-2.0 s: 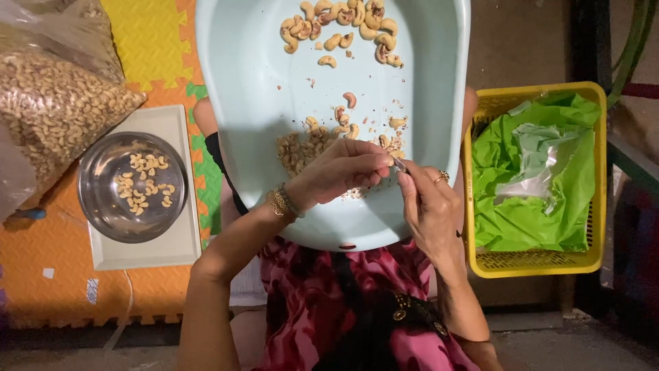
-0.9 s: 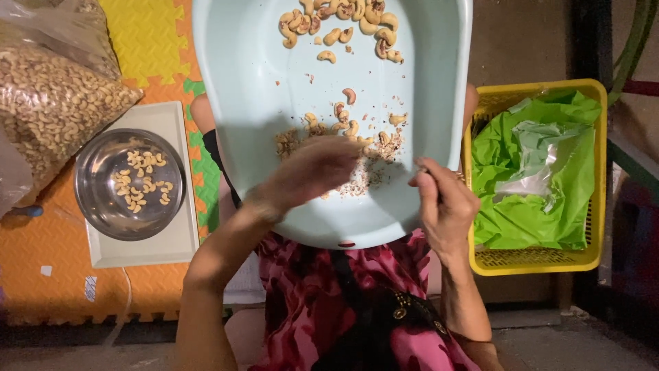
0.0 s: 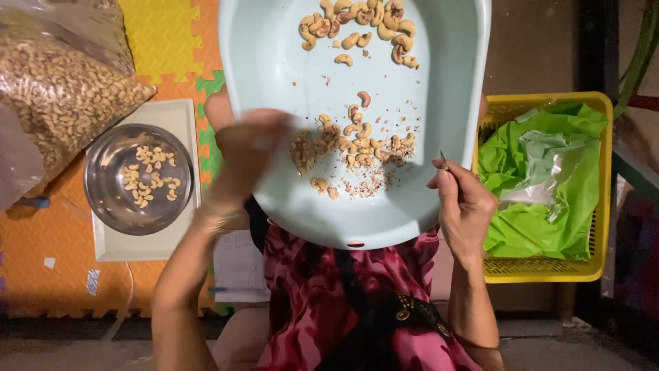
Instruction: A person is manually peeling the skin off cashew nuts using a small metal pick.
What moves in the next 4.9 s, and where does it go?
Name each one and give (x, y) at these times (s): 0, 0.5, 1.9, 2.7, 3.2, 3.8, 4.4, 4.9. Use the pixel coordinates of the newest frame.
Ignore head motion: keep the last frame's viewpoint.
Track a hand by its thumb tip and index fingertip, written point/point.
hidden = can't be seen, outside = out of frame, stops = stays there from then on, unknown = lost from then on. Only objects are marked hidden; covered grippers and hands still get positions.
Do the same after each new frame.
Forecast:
small metal pick with black handle: (444, 161) (441, 159) (408, 169) (405, 176) (407, 175) (405, 168) (405, 172) (404, 165)
left hand: (283, 128)/(282, 122) (385, 136)/(379, 141) (385, 158)/(401, 145) (386, 173)/(402, 153) (388, 172)/(404, 156) (389, 167)/(401, 154) (389, 167)/(402, 151) (387, 164)/(398, 156)
right hand: (445, 171)/(435, 163) (443, 170)/(432, 164) (415, 180)/(406, 168) (414, 186)/(404, 176) (408, 183)/(402, 171) (411, 178)/(409, 165) (407, 181)/(401, 171) (413, 174)/(411, 165)

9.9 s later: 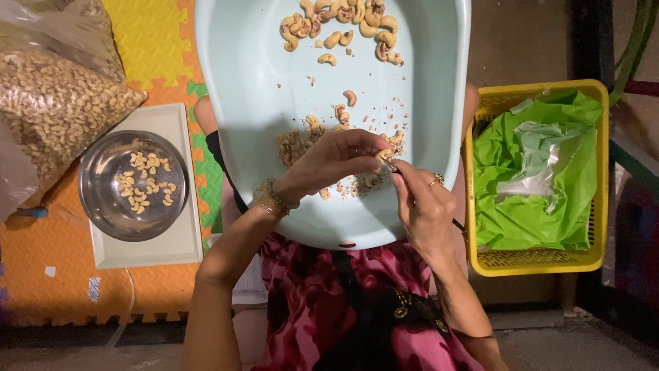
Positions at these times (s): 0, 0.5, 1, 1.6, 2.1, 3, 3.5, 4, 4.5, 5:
small metal pick with black handle: (392, 168) (393, 168) (402, 163) (397, 164) (396, 165) (397, 166) (395, 173) (398, 169) (416, 174) (420, 173)
cashew nut: (384, 155) (383, 155) (382, 158) (381, 158) (382, 159) (385, 157) (383, 158) (384, 159) (226, 171) (122, 179)
left hand: (378, 167)/(387, 149) (377, 168)/(385, 153) (378, 168)/(387, 154) (379, 171)/(388, 151) (378, 172)/(387, 153) (375, 169)/(389, 152) (374, 167)/(385, 152) (379, 170)/(386, 147) (315, 147)/(313, 124) (138, 163)/(104, 157)
right hand: (395, 175)/(394, 165) (393, 175)/(391, 167) (406, 172)/(405, 164) (405, 169)/(395, 162) (403, 169)/(395, 162) (400, 169)/(393, 164) (405, 180)/(401, 173) (408, 179)/(405, 172) (420, 180)/(418, 173) (420, 180)/(423, 168)

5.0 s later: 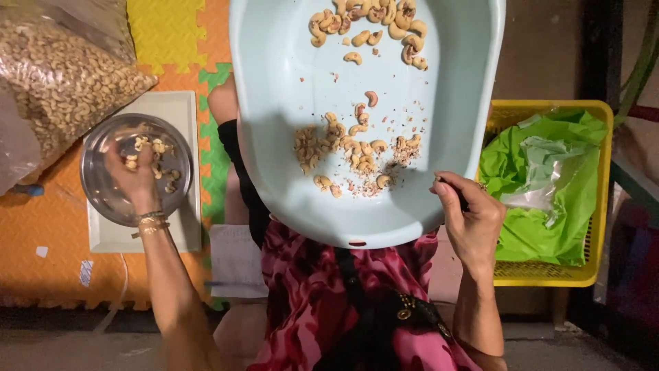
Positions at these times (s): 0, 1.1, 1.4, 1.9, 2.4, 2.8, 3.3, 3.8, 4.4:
small metal pick with black handle: (438, 178) (422, 174) (423, 179) (412, 177) (413, 176) stops
cashew nut: (383, 180) (406, 174) (403, 167) (404, 168) (401, 167) stops
left hand: (149, 147)/(115, 139) (404, 186)/(417, 161) (403, 184)/(414, 153) (402, 187)/(408, 156) (402, 186)/(402, 159) (400, 181)/(398, 156) (401, 179)/(398, 155) (402, 180)/(403, 158) (399, 182)/(401, 163)
right hand: (438, 186)/(442, 173) (420, 182)/(422, 171) (429, 184)/(422, 174) (421, 187)/(417, 178) (419, 182)/(417, 176) (413, 177)/(414, 172) (416, 172)/(418, 168) (418, 180)/(416, 172) (415, 176)/(414, 172)

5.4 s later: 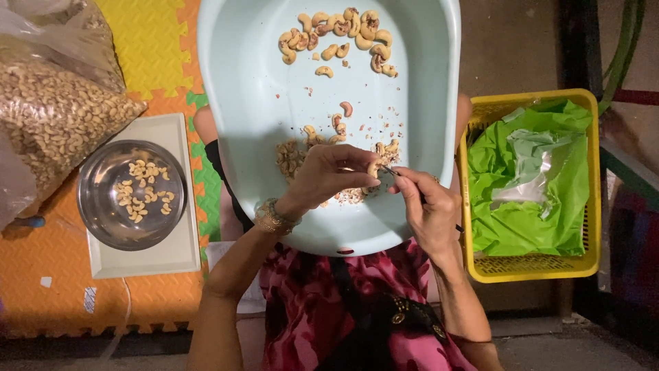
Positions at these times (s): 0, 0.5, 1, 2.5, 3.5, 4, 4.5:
small metal pick with black handle: (390, 171) (387, 172) (390, 167) (386, 172) (383, 170) (404, 156) (385, 168)
right hand: (400, 176)/(392, 169) (391, 175)/(384, 168) (402, 173)/(395, 167) (391, 175)/(385, 169) (391, 175)/(393, 173) (408, 164)/(411, 163) (393, 175)/(395, 173)

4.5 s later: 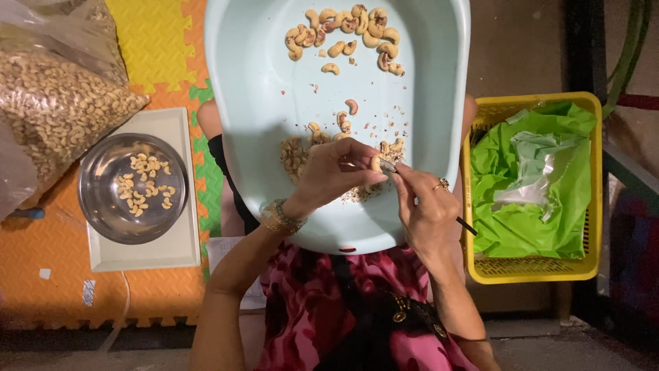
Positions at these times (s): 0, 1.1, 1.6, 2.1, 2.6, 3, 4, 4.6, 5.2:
cashew nut: (376, 163) (377, 165) (375, 164) (368, 151) (382, 163) (377, 161) (372, 155) (376, 164) (381, 167)
left hand: (382, 180)/(377, 157) (377, 180)/(378, 159) (374, 176)/(376, 164) (353, 147)/(368, 149) (366, 166)/(385, 156) (365, 167)/(381, 153) (361, 164)/(371, 151) (361, 169)/(372, 156) (377, 179)/(384, 165)
right hand: (396, 175)/(398, 172) (397, 176)/(396, 169) (396, 175)/(397, 173) (401, 173)/(399, 165) (389, 170)/(394, 154) (392, 169)/(392, 158) (391, 182)/(387, 172) (405, 173)/(402, 163) (388, 175)/(387, 166)

